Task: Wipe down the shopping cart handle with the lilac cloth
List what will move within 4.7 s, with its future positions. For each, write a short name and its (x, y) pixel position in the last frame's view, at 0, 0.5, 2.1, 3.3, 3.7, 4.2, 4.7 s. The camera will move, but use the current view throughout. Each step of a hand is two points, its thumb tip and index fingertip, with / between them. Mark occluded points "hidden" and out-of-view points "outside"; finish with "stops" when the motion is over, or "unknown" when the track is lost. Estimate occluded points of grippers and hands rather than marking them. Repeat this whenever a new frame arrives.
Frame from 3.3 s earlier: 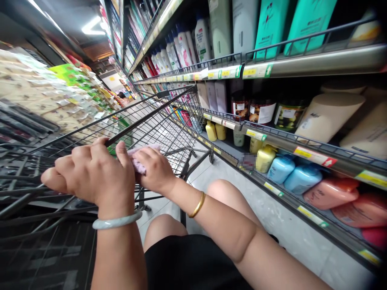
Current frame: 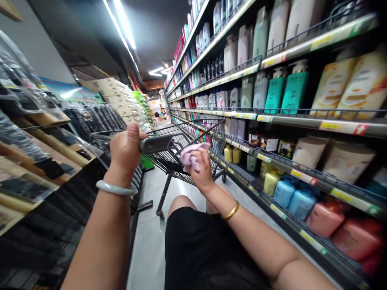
metal wire shopping cart: (178, 149) (163, 158) (173, 156) (172, 153) (176, 150) (177, 148) (181, 141)
lilac cloth: (192, 155) (189, 144) (214, 139) (188, 116) (196, 113) (194, 113) (213, 128)
left hand: (130, 124)/(148, 143) (138, 124)/(157, 148) (173, 123)/(168, 136) (162, 124)/(160, 131) (162, 122)/(157, 131) (151, 124)/(144, 136) (160, 121)/(150, 138)
right hand: (192, 161)/(189, 153) (189, 151)/(188, 143) (212, 130)/(212, 130) (182, 118)/(185, 118) (193, 118)/(195, 116) (200, 116)/(194, 111) (214, 133)/(213, 127)

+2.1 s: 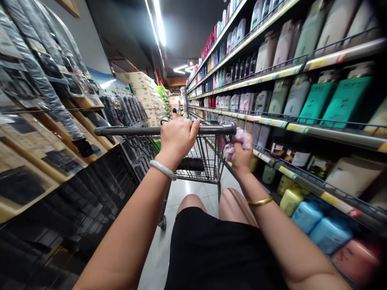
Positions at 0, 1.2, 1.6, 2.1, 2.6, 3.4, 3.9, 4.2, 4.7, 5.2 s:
metal wire shopping cart: (193, 153) (191, 150) (195, 147) (196, 145) (201, 138) (200, 134) (209, 136) (199, 140) (192, 145) (196, 142)
lilac cloth: (238, 142) (214, 114) (222, 112) (220, 111) (235, 130) (210, 133) (205, 136) (202, 138) (196, 122) (220, 134)
left hand: (200, 119)/(191, 132) (187, 118)/(182, 126) (186, 117)/(179, 125) (175, 118)/(166, 128) (185, 116)/(172, 132) (189, 117)/(178, 134) (204, 114)/(192, 129) (198, 121)/(184, 130) (171, 122)/(161, 140) (175, 121)/(167, 138)
right hand: (238, 131)/(238, 132) (209, 115)/(211, 115) (218, 116)/(220, 114) (226, 115)/(219, 109) (235, 135)/(235, 129) (206, 136)/(205, 129) unknown

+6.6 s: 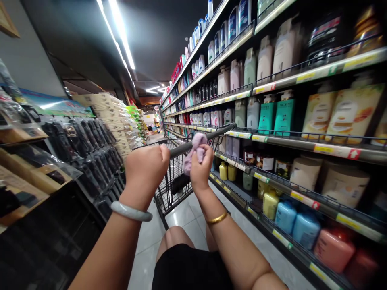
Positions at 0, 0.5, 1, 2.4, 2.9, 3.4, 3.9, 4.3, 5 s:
metal wire shopping cart: (175, 171) (189, 165) (176, 192) (173, 176) (174, 171) (176, 173) (179, 179) stops
lilac cloth: (195, 150) (189, 167) (182, 185) (189, 156) (219, 147) (218, 149) (212, 164) (214, 162) (231, 167)
left hand: (163, 148)/(158, 161) (182, 145)/(176, 156) (194, 143)/(194, 153) (175, 159)/(177, 164) (188, 159)/(186, 168) (196, 159)/(193, 165) (185, 159)/(184, 160) (182, 160)/(179, 166) (193, 161)/(190, 165)

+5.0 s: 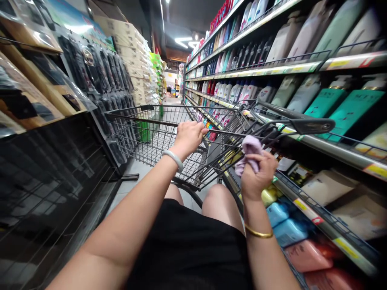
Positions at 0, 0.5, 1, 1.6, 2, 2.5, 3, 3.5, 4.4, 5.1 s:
metal wire shopping cart: (187, 145) (187, 146) (184, 144) (188, 143) (193, 150) (196, 143) (194, 145) (196, 146) (200, 151) (199, 148)
lilac cloth: (250, 151) (252, 148) (240, 150) (230, 157) (229, 161) (227, 165) (227, 161) (216, 153) (211, 146) (222, 151)
left hand: (208, 130)/(202, 134) (210, 130)/(203, 134) (214, 131)/(206, 134) (225, 131)/(217, 132) (225, 132)/(226, 127) (196, 128)/(185, 134) (203, 130)/(191, 136) (207, 131)/(194, 138) (211, 133)/(196, 139) (211, 132)/(196, 138)
right hand: (246, 162)/(244, 158) (246, 158)/(245, 154) (238, 159)/(236, 155) (227, 164)/(225, 160) (228, 165)/(228, 164) (231, 163)/(232, 161) (232, 159)/(233, 158) (217, 159)/(214, 156) (213, 155)/(208, 153) (223, 157)/(221, 155)

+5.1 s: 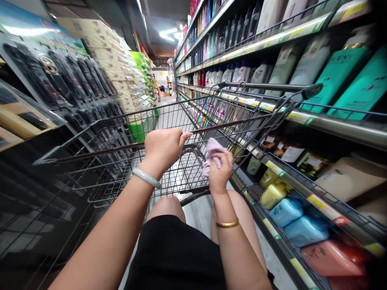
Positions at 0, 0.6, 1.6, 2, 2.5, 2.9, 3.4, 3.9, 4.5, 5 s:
metal wire shopping cart: (180, 155) (180, 155) (179, 156) (182, 150) (174, 146) (168, 151) (163, 150) (155, 147) (163, 133) (169, 126)
lilac cloth: (212, 153) (219, 154) (199, 160) (177, 167) (209, 160) (218, 159) (202, 158) (184, 149) (170, 136) (174, 138)
left hand: (190, 133)/(177, 142) (191, 133)/(177, 143) (189, 133)/(175, 142) (190, 132)/(176, 140) (160, 133)/(151, 138) (144, 144)/(125, 156) (143, 145)/(136, 154) (155, 136)/(142, 149) (162, 127)/(153, 139) (172, 124)/(161, 133)
right hand: (214, 160)/(211, 157) (219, 160)/(217, 157) (201, 165)/(198, 161) (182, 174)/(176, 169) (209, 164)/(208, 159) (219, 163)/(219, 158) (199, 162)/(198, 157) (186, 152)/(183, 147) (172, 142)/(170, 139) (174, 144)/(173, 140)

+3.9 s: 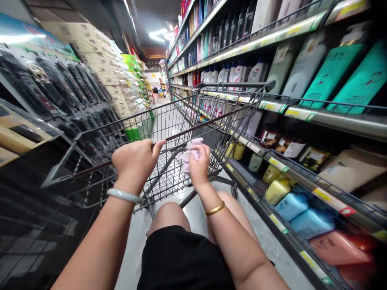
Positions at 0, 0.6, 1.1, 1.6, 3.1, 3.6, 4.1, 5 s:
metal wire shopping cart: (163, 153) (169, 138) (174, 130) hidden (178, 141) (176, 141) (176, 142) (176, 145)
lilac cloth: (192, 152) (176, 140) (180, 141) (177, 140) (212, 133) (211, 133) (210, 139) (210, 143)
left hand: (163, 142)/(149, 156) (169, 132)/(159, 144) (178, 127)/(167, 137) unknown
right hand: (194, 155)/(191, 151) (178, 146)/(177, 143) (180, 147)/(178, 143) (176, 144)/(177, 138) (214, 132)/(212, 128) (214, 133)/(212, 130) (212, 139)/(210, 136) (211, 141)/(209, 139)

